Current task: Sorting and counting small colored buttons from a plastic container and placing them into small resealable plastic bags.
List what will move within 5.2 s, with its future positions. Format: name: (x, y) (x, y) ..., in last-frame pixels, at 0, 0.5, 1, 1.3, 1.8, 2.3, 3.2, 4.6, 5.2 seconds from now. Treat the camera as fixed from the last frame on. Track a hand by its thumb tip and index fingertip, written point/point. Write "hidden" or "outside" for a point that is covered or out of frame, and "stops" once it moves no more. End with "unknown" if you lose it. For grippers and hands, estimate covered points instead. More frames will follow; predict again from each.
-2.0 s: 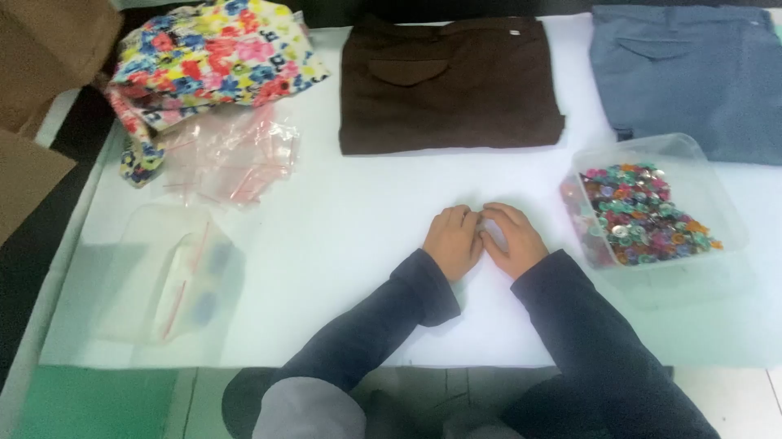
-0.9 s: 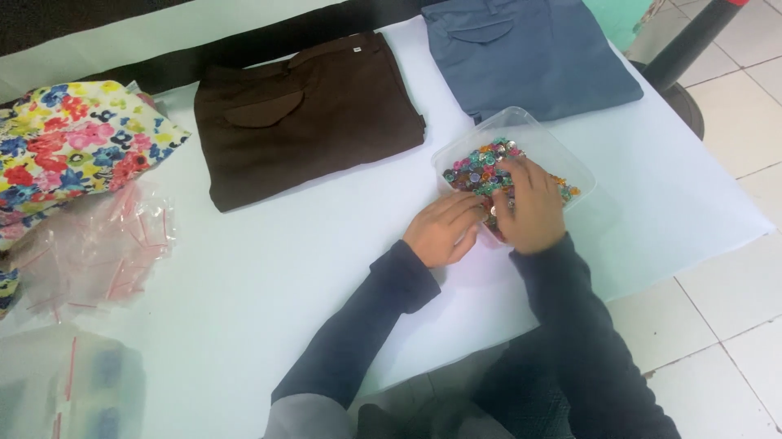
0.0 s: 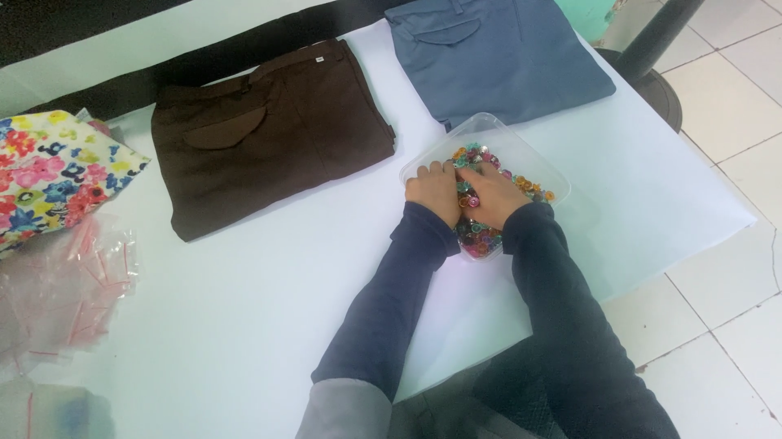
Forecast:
small orange button: hidden hidden hidden hidden hidden (458, 188) (382, 214) (335, 233) (337, 234)
left hand: (448, 201)/(445, 177) (450, 201)/(444, 191) (454, 196)/(444, 169) (451, 197)/(446, 169) (446, 191)/(443, 177) (455, 194)/(455, 188) (384, 220)/(382, 213) (336, 240)/(332, 230) (351, 246)/(338, 226)
right hand: (464, 209)/(456, 171) (470, 195)/(458, 174) (474, 178)/(461, 171) (473, 171)/(462, 165) (482, 172)/(470, 162) (461, 205)/(462, 185) (384, 218)/(378, 212) (342, 237)/(337, 229) (359, 248)/(348, 231)

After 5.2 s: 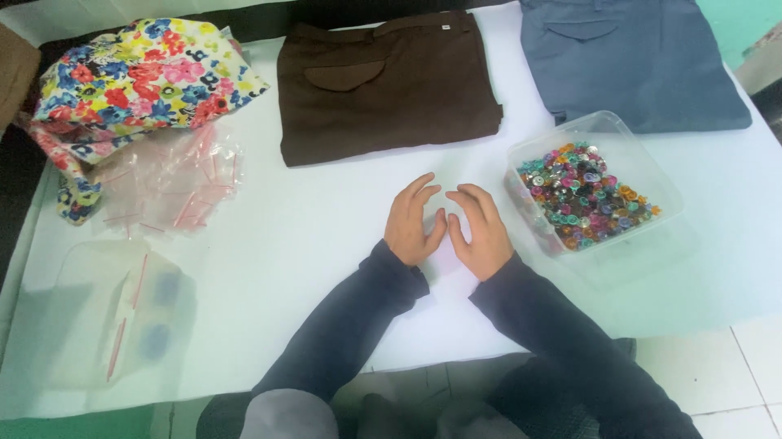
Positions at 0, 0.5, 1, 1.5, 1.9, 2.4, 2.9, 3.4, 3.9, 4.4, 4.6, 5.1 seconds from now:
small orange button: hidden hidden hidden hidden hidden hidden hidden hidden hidden (567, 173) (565, 172) (457, 189)
left hand: (443, 210)/(438, 187) (567, 214)/(552, 198) (544, 206)/(535, 183) (559, 190)/(565, 175) (576, 215)/(561, 192) (548, 229)/(549, 218) (548, 188)/(543, 185) (548, 210)/(550, 203) (542, 188)/(537, 189) (562, 185)/(560, 178) (558, 183)/(561, 176) (454, 198)/(460, 190)
right hand: (453, 213)/(449, 194) (556, 219)/(548, 169) (554, 208)/(553, 172) (580, 185)/(568, 163) (592, 177)/(582, 156) (556, 237)/(548, 197) (571, 184)/(566, 175) (603, 170)/(592, 157) (562, 195)/(557, 180) (572, 172)/(566, 167) (569, 171)/(565, 165) (464, 195)/(458, 187)

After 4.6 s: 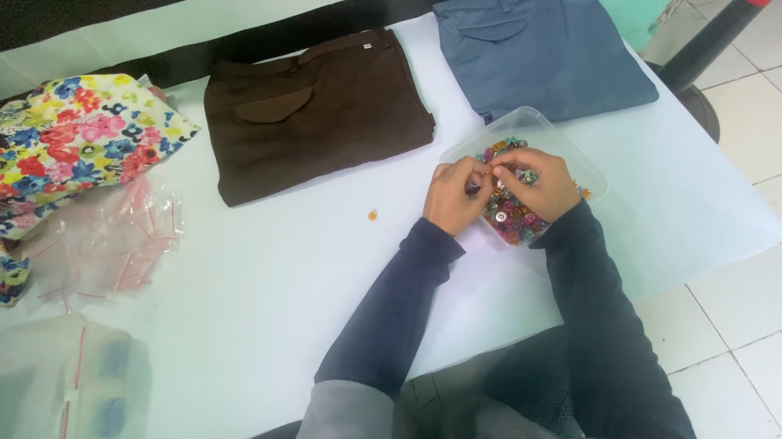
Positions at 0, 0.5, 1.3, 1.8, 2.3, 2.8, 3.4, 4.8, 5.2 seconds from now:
small orange button: (373, 216) (364, 218) (350, 222) stops
small orange button: (490, 169) (396, 201) (377, 214) (378, 213) (377, 214) (377, 214) (370, 213) stops
left hand: (487, 180)/(487, 173) (393, 210)/(395, 203) (349, 229)/(349, 226) (352, 230)/(355, 224) (353, 229)/(354, 216) (353, 229)/(354, 216) (347, 232)/(338, 209) (495, 206)/(489, 183) (489, 191)/(489, 183)
right hand: (493, 168)/(489, 162) (400, 206)/(394, 200) (377, 222)/(373, 208) (376, 219)/(375, 210) (374, 219)/(374, 211) (376, 219)/(374, 210) (382, 211)/(377, 203) (495, 243)/(500, 187) (507, 213)/(496, 167)

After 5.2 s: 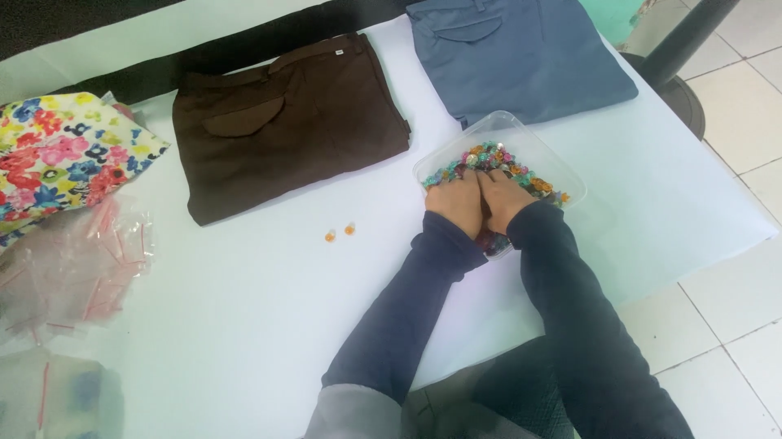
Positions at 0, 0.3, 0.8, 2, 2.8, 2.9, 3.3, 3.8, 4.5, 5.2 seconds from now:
small orange button: hidden hidden hidden hidden (480, 172) (467, 167) (334, 220) (326, 225) (317, 231) (349, 223)
left hand: (468, 202)/(469, 194) (472, 195)/(471, 190) (471, 191)/(474, 180) (471, 200)/(469, 199) (478, 182)/(487, 165) (462, 179)/(469, 161) (335, 230)/(336, 219) (301, 250)/(304, 240) stops
right hand: (490, 223)/(477, 175) (493, 199)/(486, 169) (517, 171)/(493, 157) (493, 187)/(484, 176) (487, 172)/(485, 129) (474, 168)/(470, 122) (337, 229)/(333, 192) (326, 250)/(318, 227) (326, 239)/(322, 230) (355, 230)/(348, 221)

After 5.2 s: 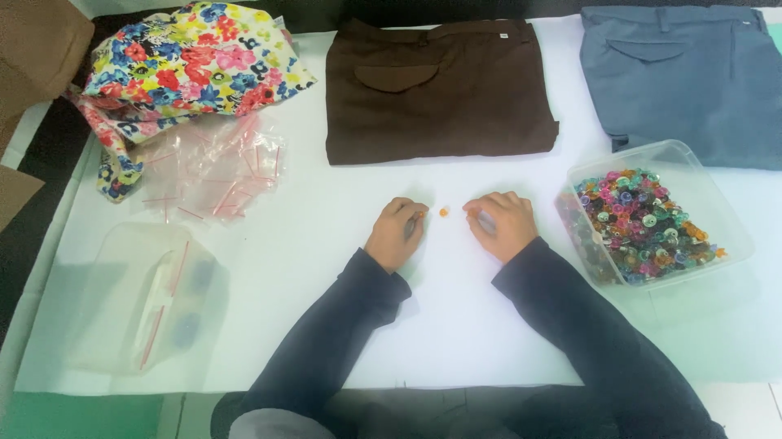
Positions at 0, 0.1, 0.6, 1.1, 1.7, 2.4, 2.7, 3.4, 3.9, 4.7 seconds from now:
left hand: (420, 220)/(426, 210) (419, 220)/(425, 212) (421, 222)/(420, 209) (440, 265)/(427, 241) (552, 269)/(560, 247) (618, 261)/(612, 227) (600, 237)/(600, 215) (623, 216)/(644, 193) (665, 196)/(655, 189) (634, 221)/(668, 174)
right hand: (472, 220)/(468, 210) (473, 220)/(470, 209) (475, 220)/(470, 208) (480, 241)/(489, 211) (563, 263)/(564, 245) (607, 286)/(618, 215) (605, 256)/(603, 209) (665, 217)/(663, 190) (657, 211)/(659, 191) (668, 215)/(667, 192)

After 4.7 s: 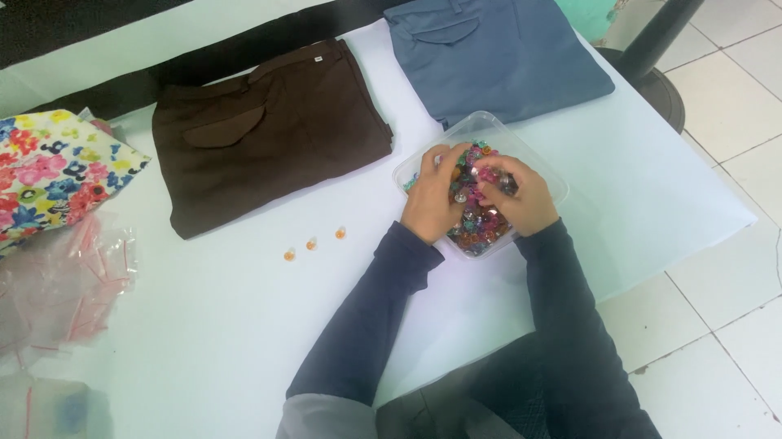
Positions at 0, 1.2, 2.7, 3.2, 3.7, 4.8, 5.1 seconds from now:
small orange button: hidden hidden (323, 245) (266, 258) hidden hidden hidden
left hand: (462, 195)/(468, 146) (446, 196)/(454, 185) (333, 251)/(325, 249) (271, 263)/(266, 254) (273, 267)/(271, 261) (268, 266)/(268, 259) (266, 266)/(267, 259)
right hand: (482, 181)/(475, 162) (460, 221)/(458, 206) (326, 252)/(326, 245) (282, 259)/(274, 243) (289, 260)/(289, 251) (311, 244)/(310, 236) (318, 240)/(318, 232)

